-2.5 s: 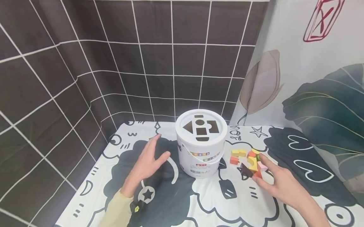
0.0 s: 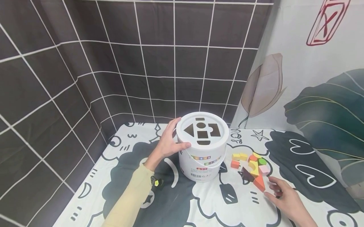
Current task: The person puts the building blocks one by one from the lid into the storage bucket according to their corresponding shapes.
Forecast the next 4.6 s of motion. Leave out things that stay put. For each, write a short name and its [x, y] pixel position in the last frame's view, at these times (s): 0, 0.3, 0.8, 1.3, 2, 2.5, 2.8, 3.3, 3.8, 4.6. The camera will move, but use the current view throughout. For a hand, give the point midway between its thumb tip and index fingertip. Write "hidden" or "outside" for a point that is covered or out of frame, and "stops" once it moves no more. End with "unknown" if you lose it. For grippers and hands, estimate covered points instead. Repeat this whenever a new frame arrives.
orange triangular block: [259, 183] [259, 183] [260, 182] [260, 182] [259, 182] [259, 176] [257, 167] [243, 146] [216, 130] [196, 125]
right hand: [270, 188] [268, 186] [264, 183] [264, 184] [265, 185] [264, 178] [263, 168] [248, 147] [222, 131] [202, 125]

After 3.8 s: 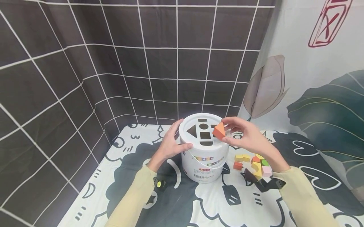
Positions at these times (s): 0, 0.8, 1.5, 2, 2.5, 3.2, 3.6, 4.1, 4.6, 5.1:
orange triangular block: [219, 131] [198, 125] [193, 128] [193, 133] hidden hidden hidden hidden hidden hidden
right hand: [225, 131] [204, 126] [198, 127] [197, 129] [201, 123] [239, 125] [247, 140] [253, 156] [254, 165] [256, 171]

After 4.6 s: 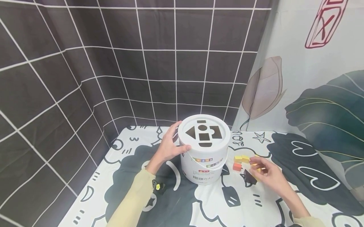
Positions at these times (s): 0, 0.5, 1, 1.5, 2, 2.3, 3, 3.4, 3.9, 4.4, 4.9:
dark brown triangular block: [250, 178] [250, 178] [250, 178] [248, 176] [246, 176] [245, 173] [243, 155] [234, 139] [214, 131] [199, 128] [192, 130]
right hand: [253, 166] [255, 172] [250, 176] [249, 178] [248, 177] [249, 171] [247, 152] [238, 136] [219, 128] [201, 126] [194, 127]

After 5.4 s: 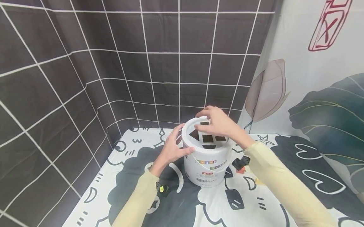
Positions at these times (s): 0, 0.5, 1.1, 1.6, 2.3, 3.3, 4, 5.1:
small orange rectangular block: [241, 171] [241, 171] [241, 171] [241, 171] [241, 171] [242, 169] [242, 163] [241, 133]
right hand: [199, 123] [240, 125] [249, 151] [248, 163] [246, 167] [244, 170] [247, 164] [246, 133]

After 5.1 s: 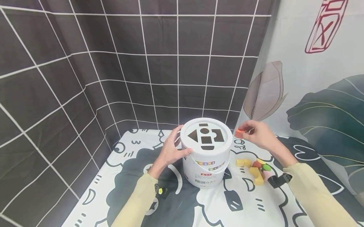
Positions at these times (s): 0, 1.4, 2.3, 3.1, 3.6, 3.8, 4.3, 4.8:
small orange rectangular block: [239, 134] [208, 120] [203, 123] hidden hidden hidden hidden hidden
right hand: [244, 134] [212, 119] [206, 121] [229, 121] [244, 136] [249, 143] [255, 153] [258, 164]

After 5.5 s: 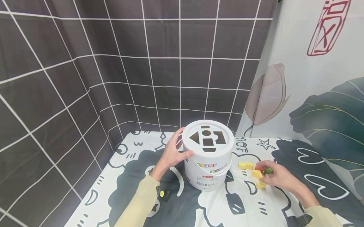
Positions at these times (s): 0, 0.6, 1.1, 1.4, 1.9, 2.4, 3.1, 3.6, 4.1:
yellow arch block: [259, 178] [259, 178] [259, 178] [259, 178] [258, 175] [257, 167] [251, 143] [236, 134] [223, 132]
right hand: [261, 175] [260, 179] [259, 181] [259, 181] [259, 177] [259, 168] [252, 144] [237, 134] [224, 132]

